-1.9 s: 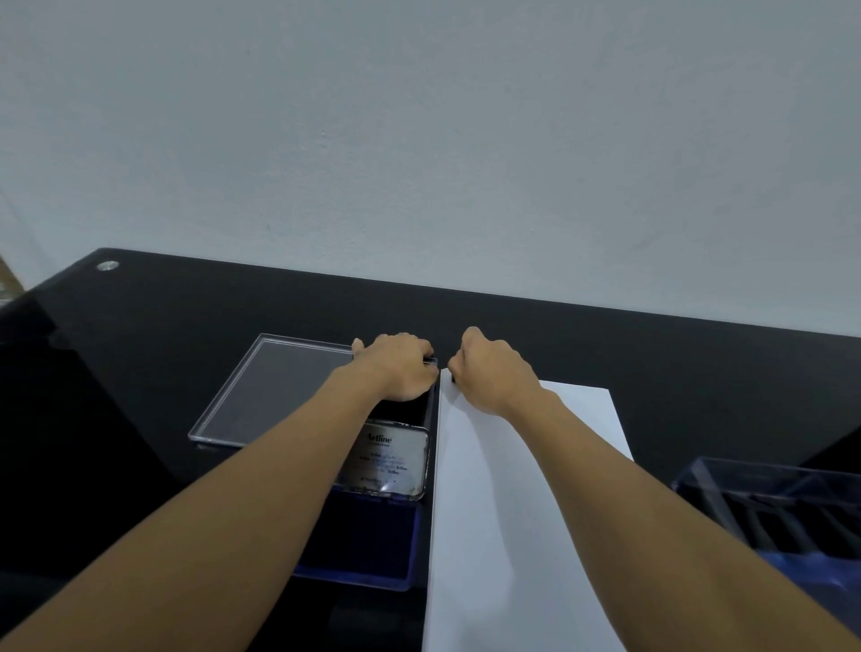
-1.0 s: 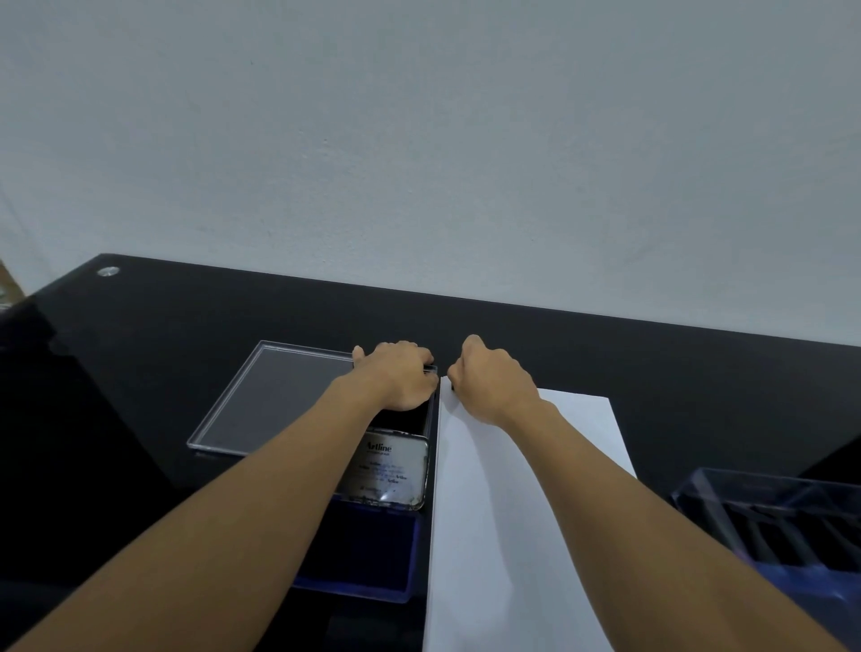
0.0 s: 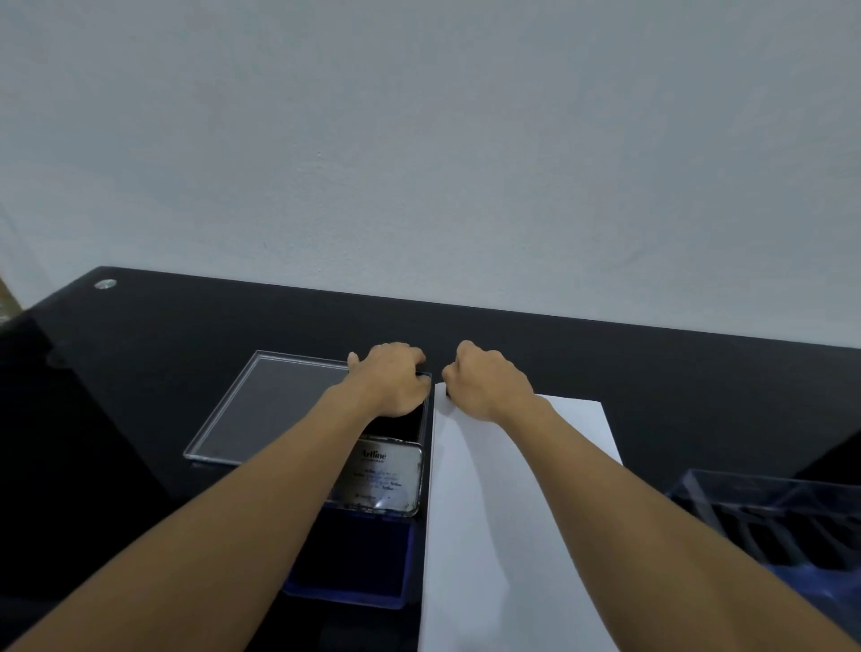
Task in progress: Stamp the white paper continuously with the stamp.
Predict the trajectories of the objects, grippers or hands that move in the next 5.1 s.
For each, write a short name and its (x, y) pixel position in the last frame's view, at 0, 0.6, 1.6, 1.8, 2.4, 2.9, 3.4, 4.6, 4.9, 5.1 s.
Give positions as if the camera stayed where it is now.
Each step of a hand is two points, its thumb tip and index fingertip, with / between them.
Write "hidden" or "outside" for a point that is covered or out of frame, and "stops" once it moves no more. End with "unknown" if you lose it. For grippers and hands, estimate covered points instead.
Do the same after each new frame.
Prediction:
small black rubber stamp with blue handle: hidden (499, 343) (398, 518) (391, 517) (355, 527) hidden hidden hidden hidden hidden
left hand: (428, 373)/(423, 360) (390, 350)/(386, 327) (303, 489)/(308, 456) (275, 508)/(291, 473) (262, 523)/(282, 481) (262, 528)/(279, 488) stops
right hand: (452, 364)/(462, 373) (508, 329)/(514, 336) (395, 492)/(402, 497) (369, 512)/(388, 513) (335, 522)/(357, 530) (333, 533)/(351, 540) (331, 534)/(344, 544) (336, 537)/(346, 550) stops

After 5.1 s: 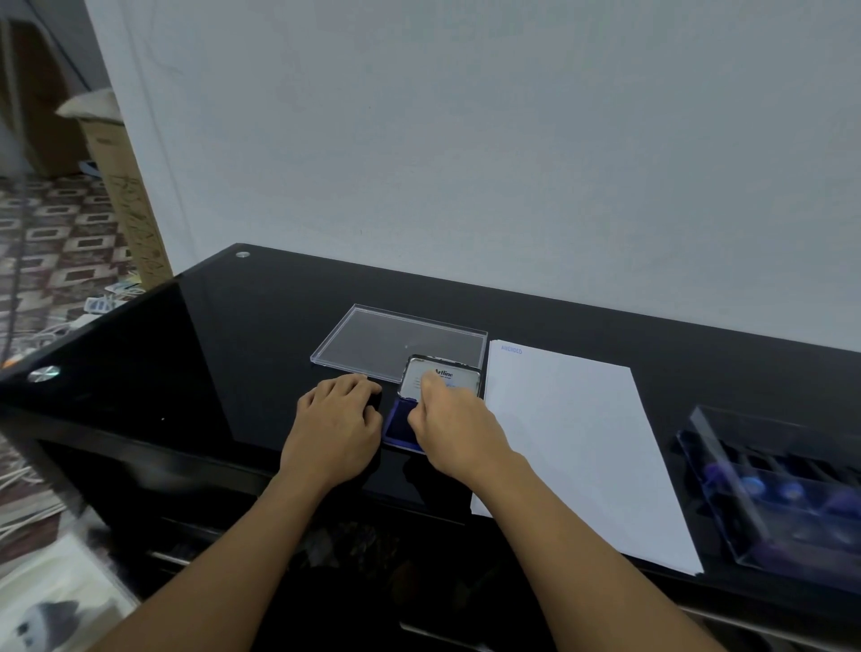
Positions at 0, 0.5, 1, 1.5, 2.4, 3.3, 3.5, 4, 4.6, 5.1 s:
left hand: (369, 404)/(378, 384) (369, 404)/(378, 384) (369, 406)/(378, 386) (369, 405)/(377, 385) (369, 405)/(379, 384) (368, 404)/(378, 383) (368, 404)/(376, 382) (366, 407)/(377, 384) (366, 406)/(376, 387) (382, 371)/(391, 353)

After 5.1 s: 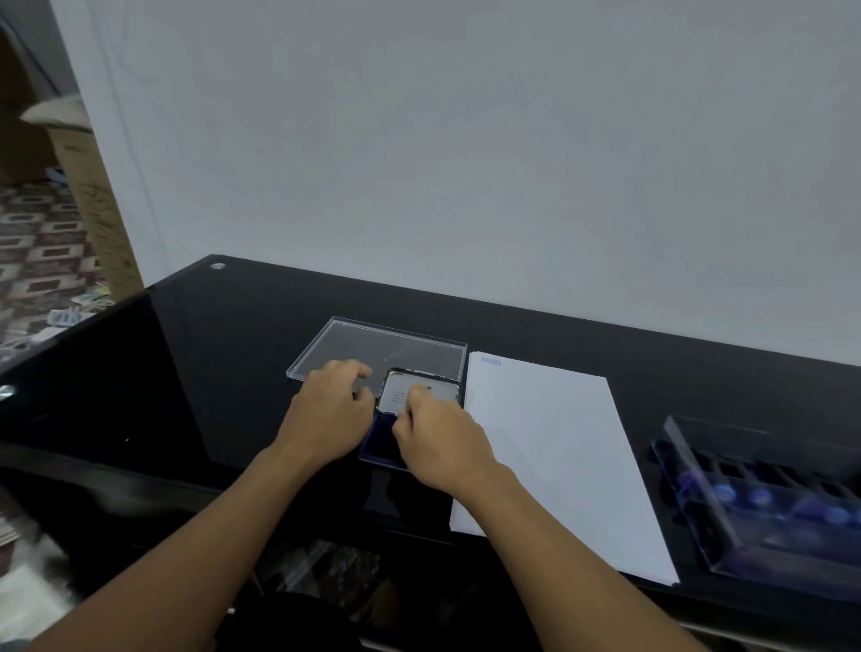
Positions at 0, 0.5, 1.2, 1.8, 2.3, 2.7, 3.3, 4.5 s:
small black rubber stamp with blue handle: hidden (509, 365) (493, 354) (487, 359) stops
left hand: (360, 385)/(370, 368) (432, 332)/(438, 327) (454, 343)/(456, 348) (457, 359)/(450, 353) (461, 358)/(455, 356) stops
right hand: (404, 408)/(414, 419) (509, 347)/(514, 359) (491, 335)/(495, 344) (487, 341)/(494, 350) stops

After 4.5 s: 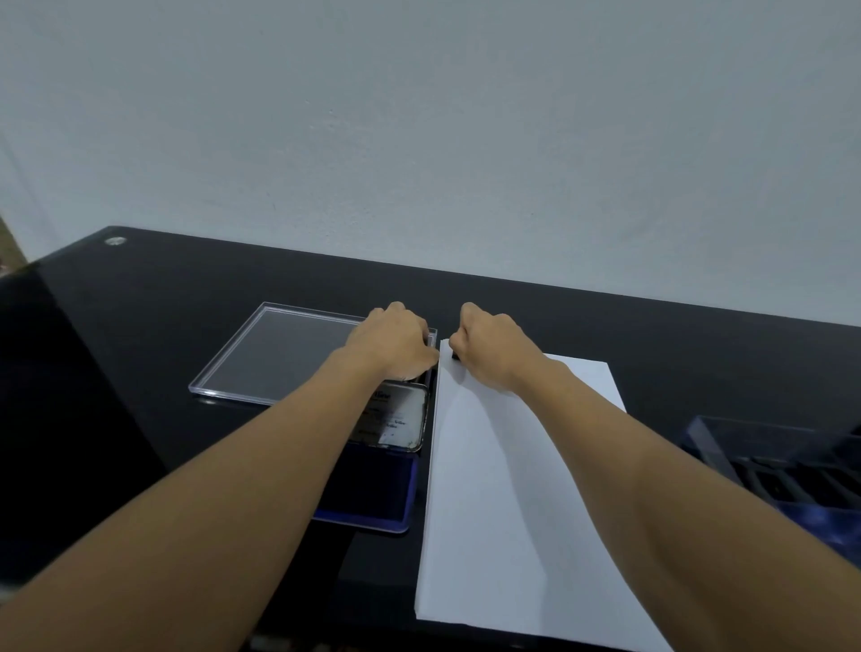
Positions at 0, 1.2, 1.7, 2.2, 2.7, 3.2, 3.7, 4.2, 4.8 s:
small black rubber stamp with blue handle: (456, 355) (456, 354) (486, 318) (509, 319) (493, 340) (395, 397) hidden hidden hidden
left hand: (432, 350)/(424, 346) (427, 345)/(426, 350) (409, 300)/(411, 289) (381, 307)/(384, 294) (345, 333)/(351, 315) (289, 391)/(294, 354) (279, 427)/(285, 378) (277, 429)/(283, 380) (278, 430)/(287, 386)
right hand: (464, 330)/(473, 341) (463, 328)/(472, 339) (490, 297)/(491, 312) (512, 303)/(518, 309) (504, 322)/(493, 331) (389, 367)/(416, 392) (308, 431)/(325, 436) (301, 444)/(312, 438) (295, 443)/(299, 437)

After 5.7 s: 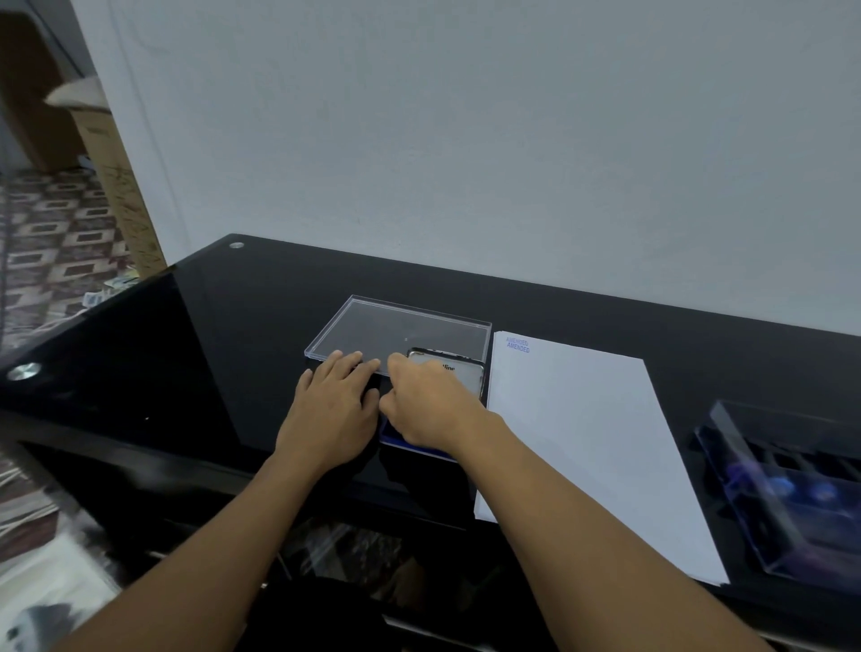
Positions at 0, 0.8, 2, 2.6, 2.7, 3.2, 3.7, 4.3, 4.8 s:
small black rubber stamp with blue handle: hidden hidden hidden hidden hidden hidden hidden (453, 360) (542, 323)
left hand: (370, 387)/(376, 356) (371, 387)/(376, 356) (371, 386)/(377, 357) (372, 390)/(376, 359) (371, 388)/(377, 357) (370, 385)/(376, 354) (369, 385)/(375, 353) (377, 357)/(376, 328) (473, 310)/(478, 313)
right hand: (389, 391)/(398, 385) (389, 391)/(397, 385) (392, 389)/(399, 384) (380, 386)/(391, 381) (384, 388)/(393, 384) (390, 389)/(399, 383) (390, 390)/(398, 384) (456, 340)/(461, 345) (542, 307)/(550, 314)

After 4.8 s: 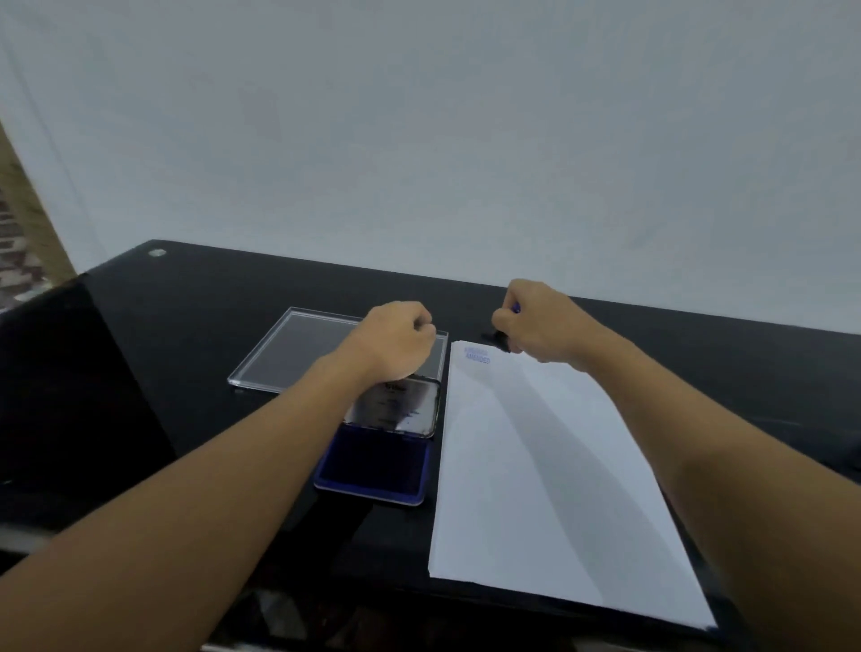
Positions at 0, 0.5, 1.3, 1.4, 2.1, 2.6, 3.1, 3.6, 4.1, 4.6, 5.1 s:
small black rubber stamp with blue handle: (502, 335) (483, 352) (474, 359) (474, 361) (472, 362) (471, 363) (469, 363) hidden hidden hidden hidden
left hand: (426, 323)/(432, 325) (441, 335)/(444, 341) (439, 349)/(437, 357) (443, 351)/(437, 359) (459, 366)/(440, 352) stops
right hand: (501, 317)/(509, 325) (484, 336)/(499, 342) (471, 342)/(483, 346) (471, 342)/(482, 346) (469, 344)/(478, 346) (468, 347)/(477, 345) (469, 343)/(480, 344) stops

